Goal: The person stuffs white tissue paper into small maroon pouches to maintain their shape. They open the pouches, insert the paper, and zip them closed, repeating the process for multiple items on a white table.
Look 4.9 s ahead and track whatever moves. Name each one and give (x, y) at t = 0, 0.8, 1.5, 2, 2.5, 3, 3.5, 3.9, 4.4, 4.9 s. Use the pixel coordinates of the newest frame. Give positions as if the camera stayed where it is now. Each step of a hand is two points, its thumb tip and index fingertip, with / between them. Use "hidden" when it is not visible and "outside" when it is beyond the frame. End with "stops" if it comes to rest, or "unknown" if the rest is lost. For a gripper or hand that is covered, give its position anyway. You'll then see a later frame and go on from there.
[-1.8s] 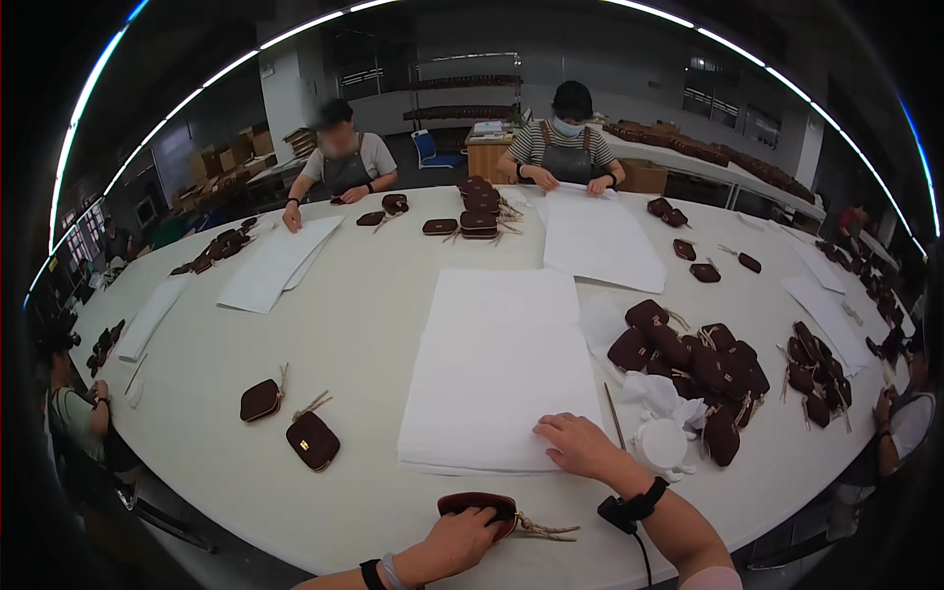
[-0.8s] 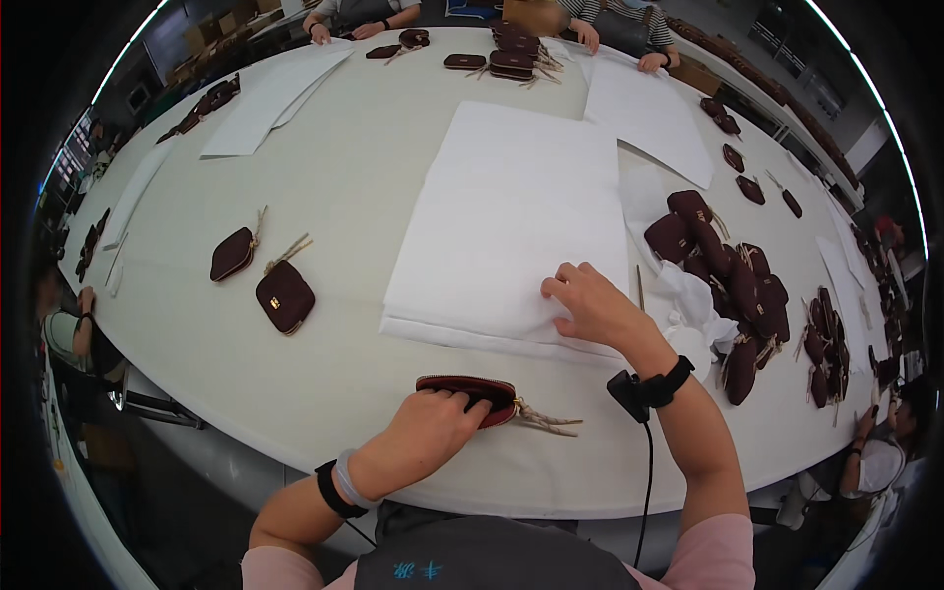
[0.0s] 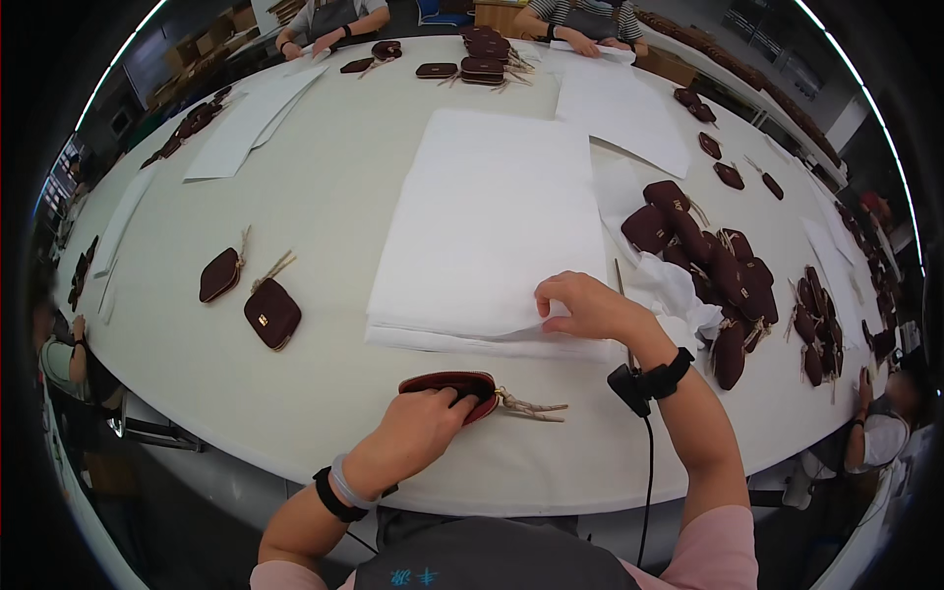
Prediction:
maroon zip pouch: (450, 392) (457, 398) (471, 387) (448, 372) (455, 372) (491, 428) (483, 441) (495, 446) (499, 430) (476, 406)
white tissue paper sheet: (494, 224) (485, 219) (494, 225) (483, 222) (479, 243) (424, 362) (422, 369) (438, 346) (459, 378) (459, 378)
left hand: (458, 418)/(468, 398) (458, 420)/(471, 398) (493, 389)/(493, 354) (471, 277)/(470, 256) (447, 386)/(443, 345) (470, 447)/(475, 439) (458, 467)/(464, 456) (461, 461)/(468, 452) (465, 454)/(470, 448) (452, 454)/(448, 445)
right hand: (550, 328)/(542, 309) (524, 274)/(519, 247) (540, 279)/(542, 253) (510, 296)/(505, 251) (532, 273)/(519, 257) (505, 422)/(488, 388) (502, 419)/(483, 393) (530, 403)/(516, 364) (516, 477)/(494, 448) (514, 454)/(505, 443)

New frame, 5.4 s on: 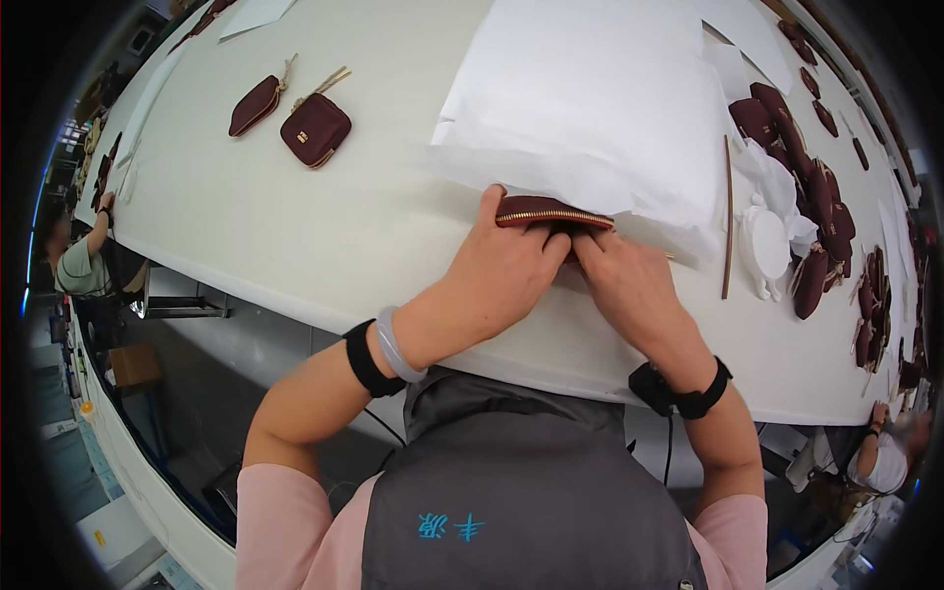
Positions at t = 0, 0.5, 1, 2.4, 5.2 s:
maroon zip pouch: (553, 217) (537, 310) (549, 426) (605, 370) (546, 314)
white tissue paper sheet: (578, 170) (578, 170) (578, 170) (578, 170) (518, 178)
left hand: (545, 266)/(548, 247) (514, 327)/(502, 317) (543, 438)/(542, 417) (585, 305)/(621, 310) (502, 314)/(514, 307)
right hand: (582, 265)/(581, 249) (575, 376)/(557, 317) (585, 475)/(550, 391) (665, 384)/(606, 315) (541, 296)/(521, 278)

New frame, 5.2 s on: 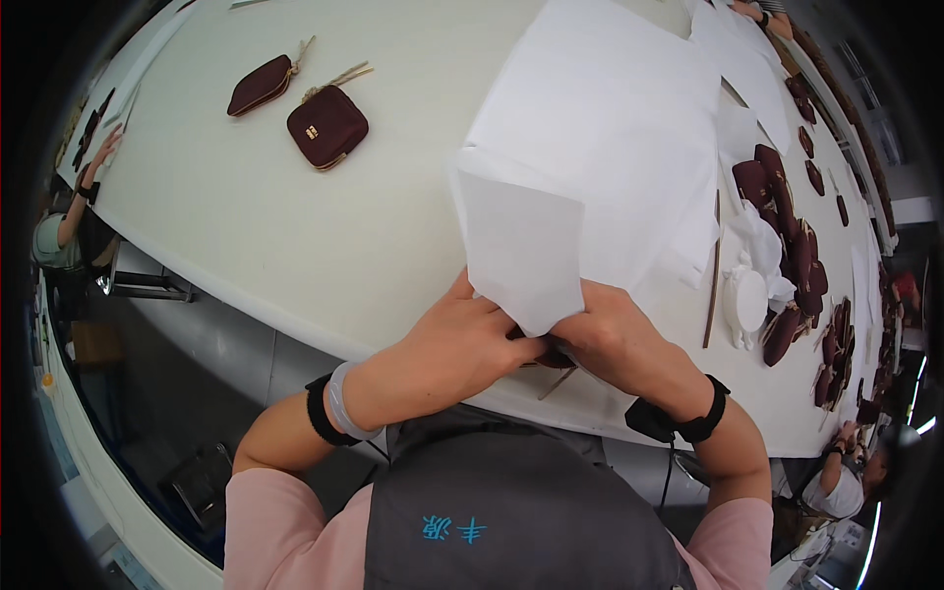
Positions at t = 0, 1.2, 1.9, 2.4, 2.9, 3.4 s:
maroon zip pouch: (549, 353) (507, 407) (505, 411) (529, 383) (523, 395) (514, 396)
white tissue paper sheet: (568, 236) (569, 270) (563, 273) (611, 244) (567, 226) (522, 243)
left hand: (515, 354)/(526, 348) (517, 405)/(515, 390) (520, 398)/(521, 386) (508, 373)/(519, 356) (536, 342)/(527, 331) (507, 378)/(501, 355)
right hand: (554, 340)/(538, 322) (549, 411)/(524, 405) (550, 413)/(538, 419) (556, 379)/(534, 367) (553, 384)/(529, 369) (556, 374)/(535, 361)

